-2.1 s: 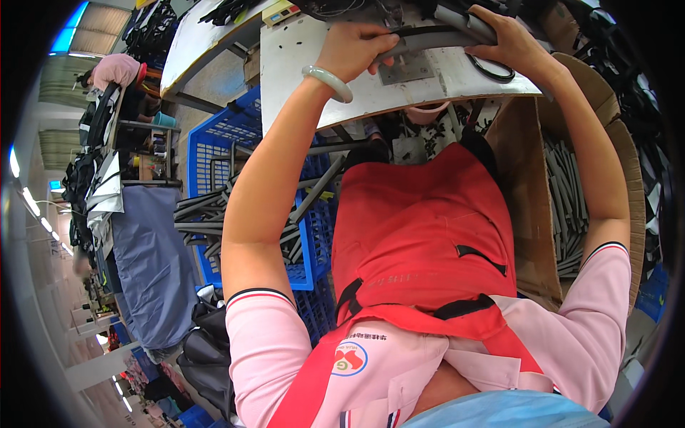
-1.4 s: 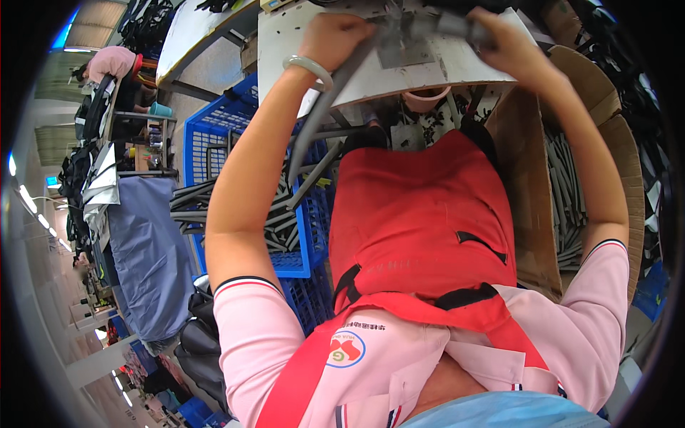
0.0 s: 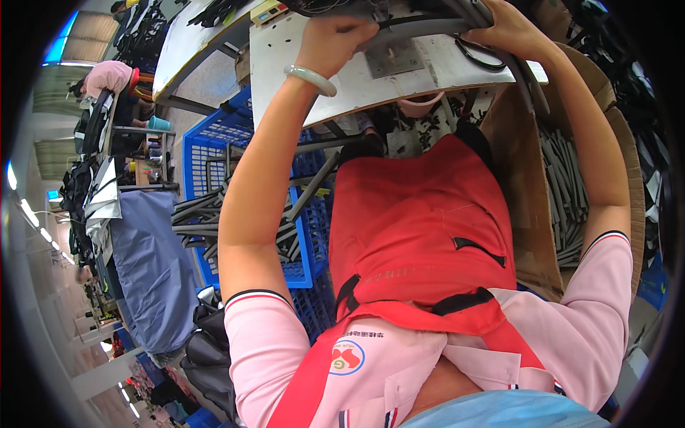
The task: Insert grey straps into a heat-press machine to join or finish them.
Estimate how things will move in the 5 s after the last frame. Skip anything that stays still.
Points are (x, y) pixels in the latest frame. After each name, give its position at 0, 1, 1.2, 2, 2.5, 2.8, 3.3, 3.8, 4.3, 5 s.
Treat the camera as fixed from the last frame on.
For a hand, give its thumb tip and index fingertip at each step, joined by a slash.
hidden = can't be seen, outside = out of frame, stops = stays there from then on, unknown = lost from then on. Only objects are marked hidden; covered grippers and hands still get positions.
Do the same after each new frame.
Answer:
bundle of grey straps: (482, 19) (429, 137) (465, 75) (494, 29) (492, 19) (500, 20) (510, 25) (436, 126) (506, 46) (496, 24)
grey strap with black edge: hidden hidden hidden hidden hidden hidden hidden hidden (356, 70) (342, 36)
left hand: (376, 30)/(369, 31) (396, 92)/(395, 99) (371, 117)/(371, 135) (358, 49)/(354, 50) (358, 32)/(355, 34) (354, 25)/(351, 28) (335, 31)/(335, 34) (417, 80)/(415, 86) (384, 61)/(379, 62) (369, 29)/(369, 37)
right hand: (468, 38)/(470, 8) (410, 146)/(397, 133) (482, 97)/(464, 52) (486, 54)/(470, 23) (484, 36)/(481, 20) (481, 29)/(477, 13) (492, 35)/(480, 8) (424, 128)/(409, 111) (503, 73)/(493, 46) (490, 42)/(479, 25)

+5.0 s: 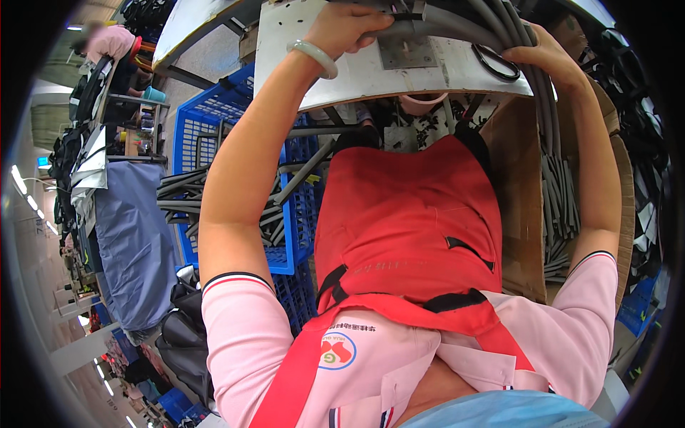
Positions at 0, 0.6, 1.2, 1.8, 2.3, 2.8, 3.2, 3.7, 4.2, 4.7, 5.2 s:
bundle of grey straps: (516, 36) (564, 85) (575, 193) hidden hidden hidden hidden hidden hidden hidden hidden
grey strap with black edge: (359, 24) (308, 36) (296, 81) (328, 69) (364, 166) (342, 184) (337, 171) (352, 170) (366, 171) (341, 221) (362, 254)
left hand: (387, 20)/(385, 28) (326, 17)/(330, 19) (307, 63)/(300, 63) (325, 62)/(326, 63) (394, 133)/(394, 137) (346, 177)/(342, 168) (322, 182)/(320, 178) (323, 176)/(322, 181) (331, 199)/(327, 192) (374, 224)/(377, 209) (392, 264)/(406, 253)
right hand: (507, 53)/(499, 34) (547, 68)/(540, 41) (574, 190)/(584, 182) (566, 151)/(566, 139) (373, 176)/(368, 161) (354, 177)/(351, 172) (327, 191)/(321, 186) (342, 189)/(334, 181) (374, 170)/(367, 167) (382, 213)/(368, 191) (417, 223)/(392, 179)

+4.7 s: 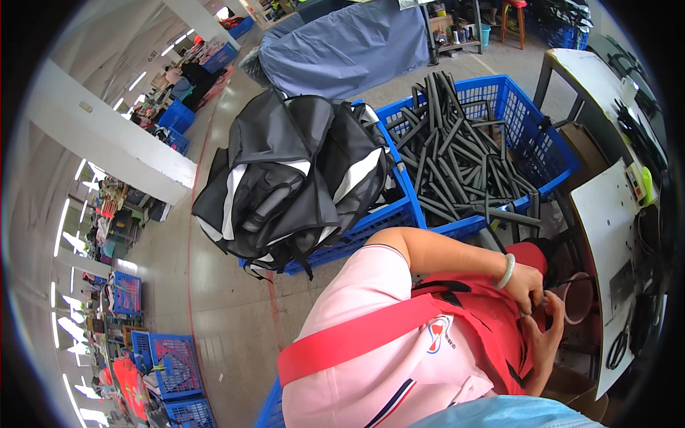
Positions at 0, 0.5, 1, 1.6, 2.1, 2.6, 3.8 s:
bundle of grey straps: hidden hidden (614, 337) (630, 330) (638, 311) (595, 310) (631, 340)
grey strap with black edge: (519, 284) (549, 320) hidden hidden hidden hidden hidden
left hand: (526, 312)/(532, 309) (580, 343)/(574, 347) (618, 302)/(615, 298) (631, 291)/(629, 285) (636, 283)/(634, 279) (617, 311)/(615, 304) (634, 284)/(632, 281)
right hand: (536, 315)/(549, 300) (566, 344)/(588, 320) (609, 333)/(620, 328) (625, 319)/(638, 308) (631, 312)/(638, 308) (581, 308)/(584, 303) (626, 334)/(634, 334)

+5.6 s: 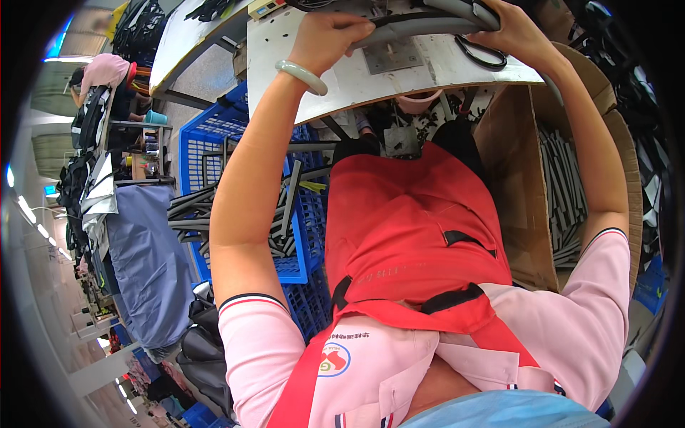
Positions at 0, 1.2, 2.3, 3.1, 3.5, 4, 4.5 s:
bundle of grey straps: (476, 16) (478, 14) (454, 69) (447, 78) (485, 33) (483, 18) (480, 13)
left hand: (372, 29)/(369, 26) (366, 19)/(369, 23) (362, 54)/(356, 49) (372, 114)/(375, 114) (371, 53)/(365, 50) (358, 34)/(357, 34) (355, 28)/(355, 30)
right hand: (475, 39)/(481, 12) (470, 32)/outside (464, 80)/(449, 52) (456, 93)/(443, 65) (483, 54)/(479, 14) (472, 42)/(473, 6) (470, 35)/outside

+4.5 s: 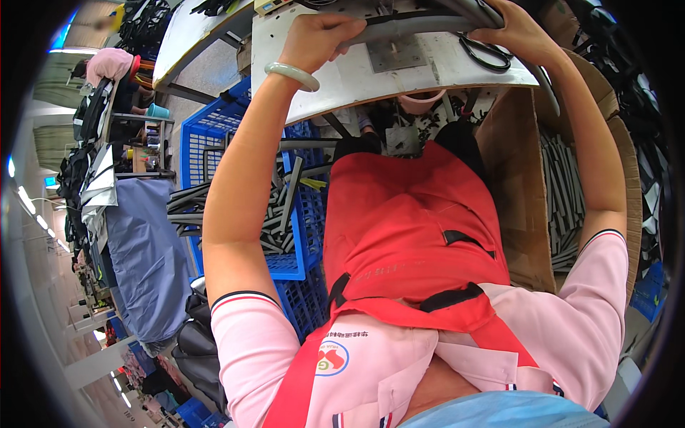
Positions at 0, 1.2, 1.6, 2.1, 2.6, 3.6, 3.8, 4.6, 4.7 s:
bundle of grey straps: (484, 15) (438, 136) (429, 97) (508, 38) (499, 26) (499, 42) (433, 140) (512, 39) (508, 35)
left hand: (360, 26)/(360, 29) (387, 71)/(381, 72) (372, 100)/(373, 115) (359, 46)/(354, 46) (351, 29)/(350, 31) (339, 51)/(337, 52) (412, 76)/(404, 77) (367, 40)/(365, 41) (365, 36)/(363, 38)
right hand: (473, 36)/outside (424, 131)/(412, 116) (447, 109)/(430, 81) (497, 56)/(487, 29) (491, 45)/(483, 25) (498, 63)/(493, 26) (419, 140)/(406, 127) (504, 55)/(495, 35) (499, 50)/(491, 32)

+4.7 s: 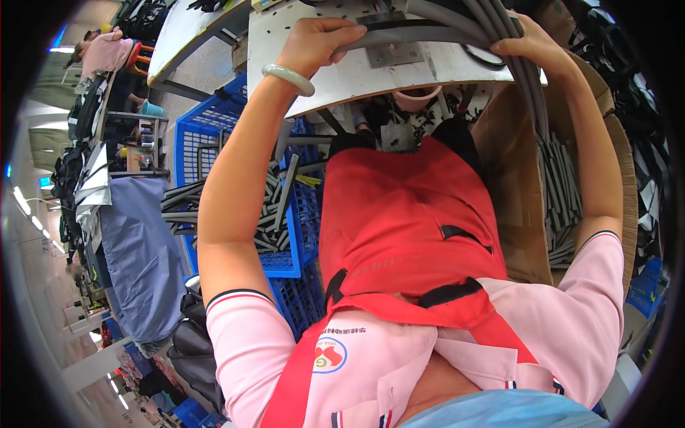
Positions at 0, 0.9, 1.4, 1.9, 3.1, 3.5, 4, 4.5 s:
bundle of grey straps: (505, 32) (503, 23) (507, 39) (578, 137) (540, 178) (527, 188) hidden hidden
grey strap with black edge: hidden (299, 87) (297, 73) (314, 81) (305, 80) (299, 82) (375, 106) (507, 154)
left hand: (363, 31)/(361, 33) (349, 17)/(354, 20) (336, 17)/(345, 22) (319, 68)/(319, 76) (305, 67)/(305, 77) (304, 68)/(304, 78) (378, 92)/(380, 101) (414, 170)/(415, 153)
right hand: (497, 46)/(488, 29) (491, 34)/(487, 20) (494, 33)/(486, 14) (631, 95)/(613, 77) (531, 180)/(538, 172) (528, 196)/(542, 183) (529, 145)/(529, 130) (481, 166)/(458, 154)

